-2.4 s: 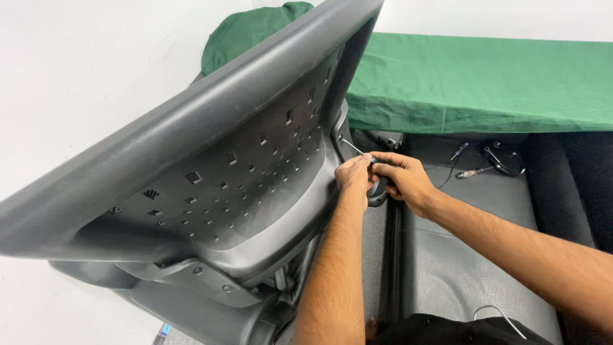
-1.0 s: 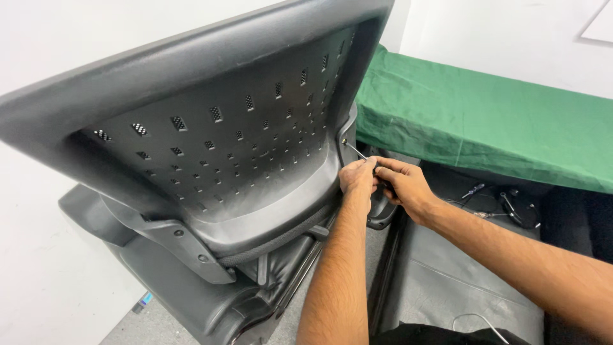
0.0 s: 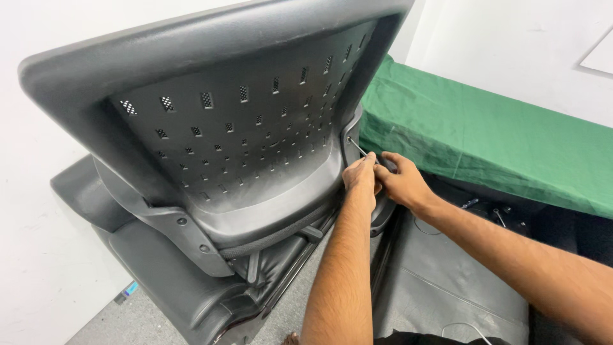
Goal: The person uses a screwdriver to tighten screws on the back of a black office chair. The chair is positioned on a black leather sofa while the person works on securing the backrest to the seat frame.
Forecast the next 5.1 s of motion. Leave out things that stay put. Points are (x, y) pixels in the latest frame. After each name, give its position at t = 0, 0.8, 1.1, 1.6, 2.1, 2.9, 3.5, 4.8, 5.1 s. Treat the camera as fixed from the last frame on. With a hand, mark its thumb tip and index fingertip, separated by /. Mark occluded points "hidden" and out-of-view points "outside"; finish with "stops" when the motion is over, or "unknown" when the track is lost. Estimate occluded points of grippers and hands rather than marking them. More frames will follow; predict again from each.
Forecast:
black-handled screwdriver: (375, 160) (382, 165) (393, 162) (386, 160) (384, 177) (362, 214) (336, 236) (266, 260) (250, 268)
black office chair: (247, 153) (247, 153) (251, 159) (277, 158) (259, 164) (232, 156) (226, 146) (188, 137) (182, 136)
left hand: (372, 155)/(375, 159) (379, 159)/(381, 163) (359, 165)/(361, 164) (305, 176)/(301, 185) (290, 172)/(285, 189) (253, 173)/(247, 193) (241, 185)/(230, 180) (222, 221)/(217, 195) (211, 220)/(211, 196)
right hand: (376, 166)/(382, 157) (386, 177)/(394, 153) (392, 176)/(390, 172) (380, 168)/(378, 164) (377, 185)/(378, 181) (349, 222)/(354, 216) (322, 241)/(329, 236) (255, 270)/(257, 262) (236, 274)/(240, 268)

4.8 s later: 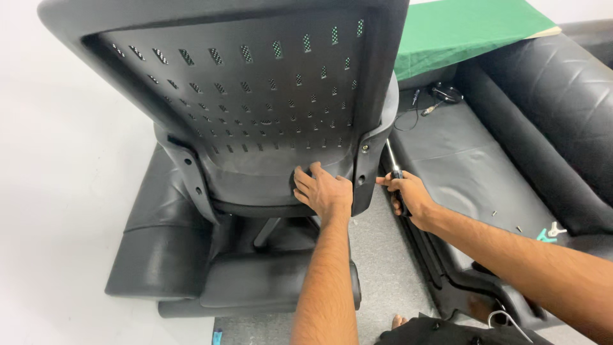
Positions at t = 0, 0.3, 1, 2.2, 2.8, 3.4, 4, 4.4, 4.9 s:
black-handled screwdriver: (397, 174) (394, 186) (381, 196) (375, 193) (340, 209) (345, 209) (349, 207) (349, 203) (352, 208)
black office chair: (268, 129) (263, 131) (260, 132) (256, 123) (246, 123) stops
left hand: (337, 179)/(314, 165) (329, 184)/(311, 170) (314, 204)/(301, 183) (288, 195)/(288, 179) (326, 199)/(329, 202) (352, 191)/(354, 198) (356, 191)/(359, 200) (357, 191)/(360, 198) (363, 193)/(365, 202)
right hand: (393, 188)/(389, 182) (386, 199)/(385, 193) (371, 206)/(372, 194) (362, 196)/(368, 188) (338, 215)/(346, 199) (336, 214)/(337, 196) (330, 216)/(343, 195) (333, 211)/(354, 205) (343, 214)/(351, 209)

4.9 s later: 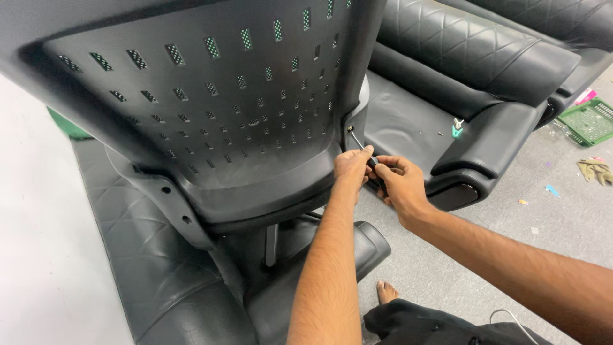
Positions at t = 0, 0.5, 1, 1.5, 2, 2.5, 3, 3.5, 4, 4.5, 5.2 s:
black-handled screwdriver: (372, 163) (373, 161) (386, 150) (383, 166) (373, 175) (381, 178) (381, 183) (370, 189) (370, 184) stops
black office chair: (245, 129) (252, 127) (252, 128) (239, 132) (226, 126) stops
small metal screw: (351, 128) (351, 128) (351, 128) (351, 128) (351, 128) (351, 128) (351, 128) (351, 128) (351, 128) (351, 128) (344, 144)
left hand: (370, 148)/(372, 156) (346, 157)/(348, 164) (340, 167)/(339, 169) (359, 161)/(340, 158) (358, 163)/(328, 149) (363, 158)/(331, 145) (360, 158)/(330, 146) (355, 159)/(330, 145) (357, 159)/(328, 146) (358, 158)/(329, 143) (351, 157)/(325, 143)
right hand: (377, 168)/(376, 162) (378, 164)/(374, 160) (375, 156)/(376, 153) (371, 172)/(372, 170) (364, 179)/(361, 181) (383, 184)/(377, 171) (385, 190)/(374, 175) (383, 192)/(362, 186) (377, 180)/(362, 181) (374, 180)/(363, 179) (370, 176)/(362, 178)

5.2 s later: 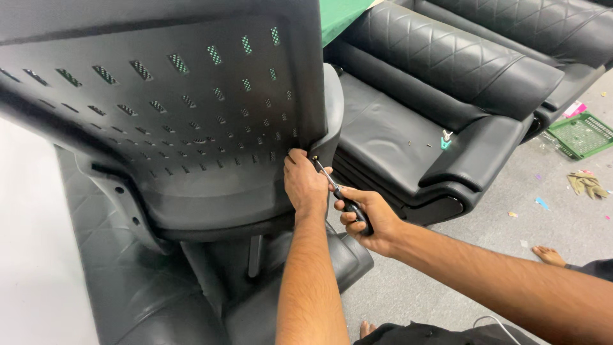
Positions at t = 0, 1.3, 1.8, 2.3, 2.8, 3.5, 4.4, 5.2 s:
right hand: (343, 189)/(336, 190) (334, 199)/(331, 179) (344, 196)/(335, 182) (339, 201)/(336, 179) (348, 192)/(338, 189) (348, 191)/(335, 184) (349, 185)/(341, 195) (352, 192)/(346, 199)

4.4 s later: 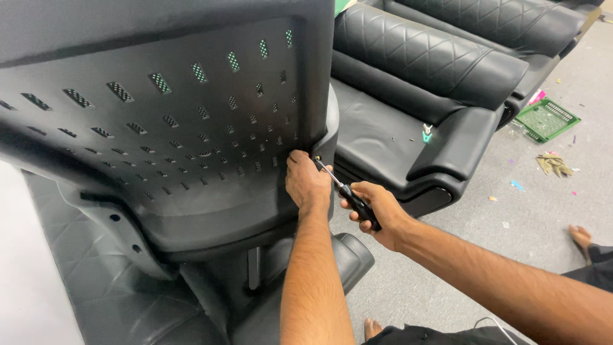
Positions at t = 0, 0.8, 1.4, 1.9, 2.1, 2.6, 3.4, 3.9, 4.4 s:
black-handled screwdriver: (345, 192) (350, 192) (348, 191) (351, 191) (351, 191) (349, 189) (349, 188) (353, 189) (364, 183)
left hand: (329, 166)/(304, 157) (330, 165)/(306, 156) (325, 159)/(308, 156) (328, 161)/(313, 149) (329, 163)/(317, 154) (321, 161)/(321, 157) (314, 165)/(318, 157) (314, 164)/(317, 158) (315, 160)/(318, 164)
right hand: (353, 184)/(346, 195) (355, 191)/(349, 199) (353, 191)/(342, 199) (349, 195)/(349, 203) (350, 197)/(349, 200) (349, 196)/(348, 187) (357, 188)/(351, 198) (356, 203)/(358, 191) (361, 194)/(360, 189)

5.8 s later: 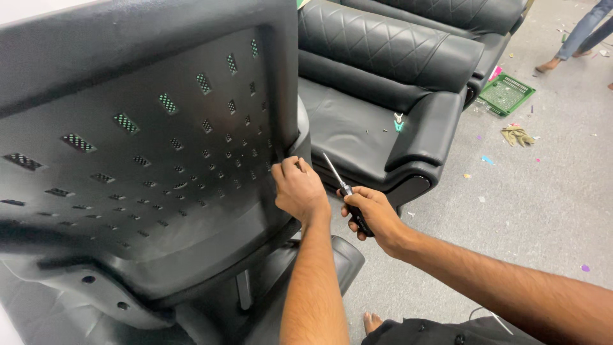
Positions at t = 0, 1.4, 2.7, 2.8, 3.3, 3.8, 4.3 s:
black-handled screwdriver: (346, 192) (346, 166) (379, 131) (379, 129) (385, 109) (389, 91) (394, 91)
black office chair: (175, 189) (171, 187) (175, 210) stops
small metal screw: (298, 165) hidden (363, 138) (364, 136) (374, 114) (380, 95) (382, 97)
left hand: (301, 160)/(296, 164) (320, 177)/(318, 171) (366, 139)/(360, 140) (368, 136)/(363, 138) (378, 114)/(372, 113) (380, 94)/(376, 94) (381, 97)/(379, 97)
right hand: (347, 196)/(339, 197) (336, 174)/(333, 172) (369, 132)/(371, 139) (369, 132)/(371, 137) (377, 111)/(380, 116) (383, 94)/(383, 99) (387, 95)/(387, 99)

